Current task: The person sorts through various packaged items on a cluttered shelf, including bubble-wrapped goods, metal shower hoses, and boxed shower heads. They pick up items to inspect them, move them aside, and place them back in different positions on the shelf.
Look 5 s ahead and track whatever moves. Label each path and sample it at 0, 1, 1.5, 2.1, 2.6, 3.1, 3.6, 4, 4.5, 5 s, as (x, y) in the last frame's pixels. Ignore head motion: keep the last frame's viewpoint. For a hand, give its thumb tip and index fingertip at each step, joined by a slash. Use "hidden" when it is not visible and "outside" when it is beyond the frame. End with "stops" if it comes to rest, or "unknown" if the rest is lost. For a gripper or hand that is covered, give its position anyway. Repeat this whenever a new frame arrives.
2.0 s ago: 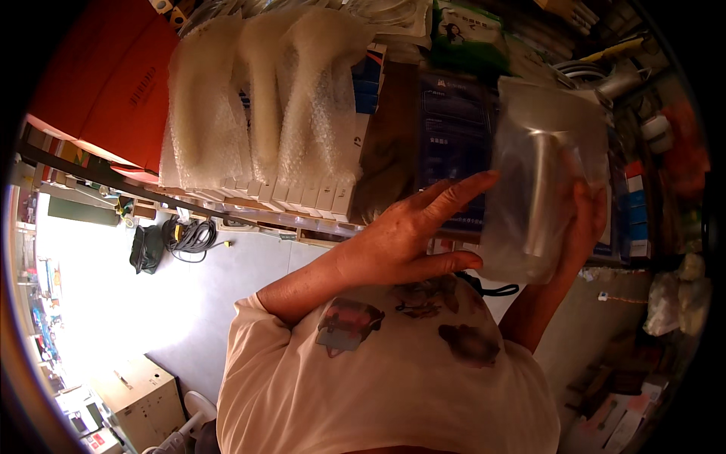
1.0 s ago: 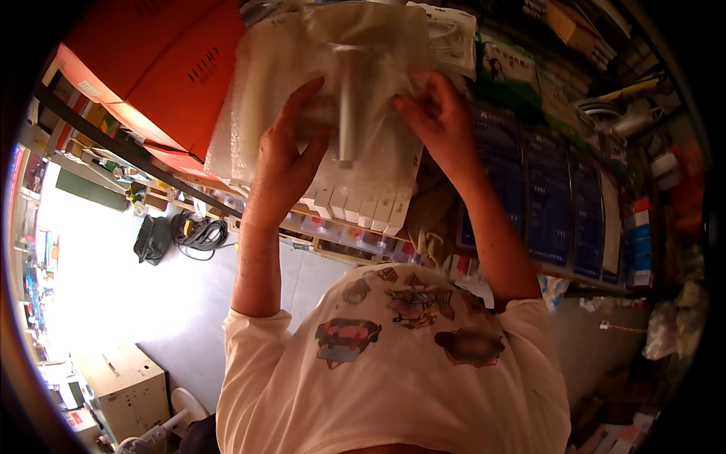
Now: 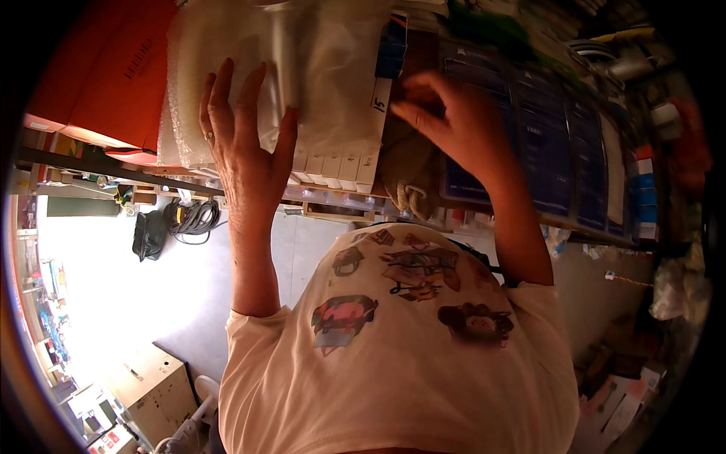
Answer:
beige cleaning rag: (408, 182) (532, 219) (537, 247) (536, 240) (527, 237) (502, 243) (488, 231) stops
blue shower head blister pack: (476, 113) (476, 113) (484, 122) (482, 122) (476, 120) (489, 106) (473, 107) (458, 126) (443, 108) (445, 102)
left hand: (289, 109)/(268, 67) (469, 201)/(478, 152) (480, 202)/(498, 149) (467, 204)/(487, 156) (453, 198)/(479, 157) (478, 177)/(493, 135) (451, 164)/(450, 134) (422, 159)/(435, 154) (423, 155)/(436, 145) (424, 149)/(434, 136)
right hand: (399, 117)/(414, 94) (550, 182)/(539, 169) (532, 207)/(523, 207) (531, 203)/(526, 189) (519, 210)/(526, 186) (485, 214)/(481, 187) (476, 195)/(460, 185) (489, 194)/(477, 193) (484, 193)/(474, 177) (480, 191)/(478, 169)

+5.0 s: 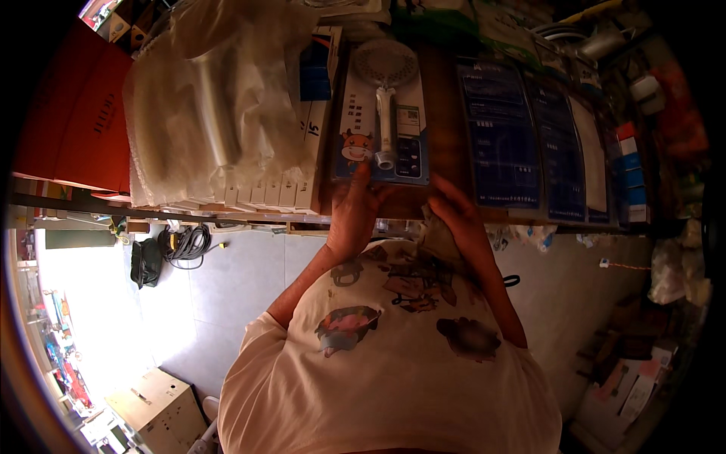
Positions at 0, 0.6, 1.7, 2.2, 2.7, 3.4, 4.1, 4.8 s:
beige cleaning rag: (438, 238) (437, 236) (444, 245) (484, 260) (487, 245) (460, 247) (477, 260) (482, 251)
blue shower head blister pack: (499, 134) (499, 134) (499, 134) (499, 134) (502, 130) (463, 126) (454, 133) (464, 137)
left hand: (363, 166)/(376, 150) (364, 168)/(376, 154) (402, 223)/(419, 210) (471, 203)/(494, 183) (478, 209)/(487, 165) (476, 194)/(448, 137) (418, 181)/(429, 153) (434, 176)/(440, 161)
right hand: (432, 199)/(431, 176) (432, 199)/(431, 178) (436, 208)/(427, 190) (499, 223)/(493, 212) (504, 208)/(504, 210) (461, 227)/(465, 221) (488, 224)/(484, 223) (500, 214)/(495, 207)

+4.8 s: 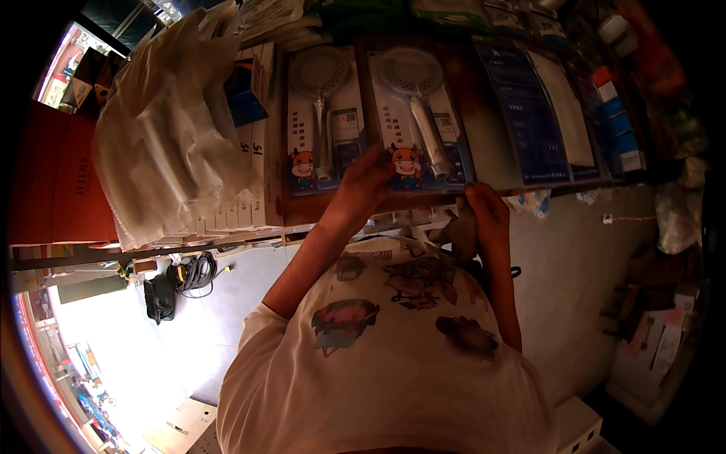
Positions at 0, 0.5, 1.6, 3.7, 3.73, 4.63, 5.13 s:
beige cleaning rag: (459, 233) (466, 225) (406, 175) (407, 188) (407, 189) (371, 184) (372, 182)
blue shower head blister pack: (417, 119) (412, 119) (410, 110) (409, 105) (410, 105) (408, 112) (408, 112)
left hand: (390, 166)/(397, 148) (395, 204)/(395, 159) (402, 181)/(402, 166) (401, 194)/(399, 178) (400, 193)/(399, 177) (359, 174)/(361, 150) (360, 173)/(362, 151)
right hand: (470, 190)/(466, 184) (475, 177)/(476, 151) (378, 21)/(392, 3) (446, 184)/(443, 149) (446, 184)/(444, 148) (487, 233)/(484, 204) (551, 190)/(530, 186)

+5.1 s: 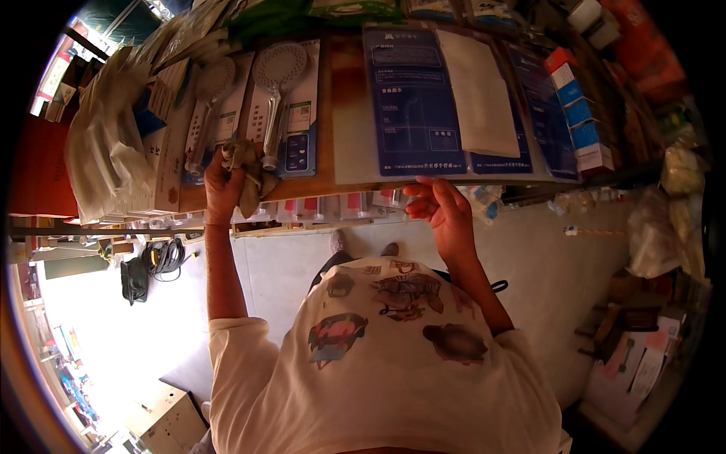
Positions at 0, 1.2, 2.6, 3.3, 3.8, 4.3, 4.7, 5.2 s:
beige cleaning rag: (250, 176) (310, 190) (322, 236) (325, 216) (337, 232) (362, 221) (372, 230) (365, 234)
blue shower head blister pack: (414, 102) (401, 104) (363, 143) (343, 109) (348, 109) (357, 105) stops
left hand: (239, 167)/(241, 148) (305, 188)/(312, 156) (351, 183)/(358, 181) (338, 168)/(348, 160) (356, 203)/(372, 198) (374, 191)/(388, 184) (384, 207)/(395, 200) (375, 211)/(385, 201)
right hand: (438, 185)/(419, 181) (452, 186)/(454, 183) (426, 213)/(425, 192) (418, 165)/(418, 144) (400, 163)/(409, 143) (419, 175)/(428, 151) (496, 122)/(523, 113) (476, 102)/(496, 100)

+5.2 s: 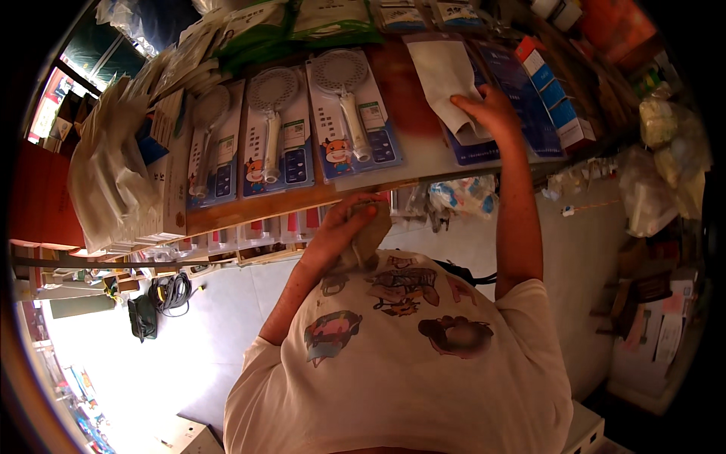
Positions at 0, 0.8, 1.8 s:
beige cleaning rag: (369, 233) (399, 212) (398, 151)
flat white pouch: (451, 89) (444, 135) (459, 99)
left hand: (375, 211)/(384, 201) (418, 163)/(425, 159) (426, 113)/(400, 73)
right hand: (455, 99)/(474, 95) (449, 138)/(451, 128) (455, 121)/(460, 108)

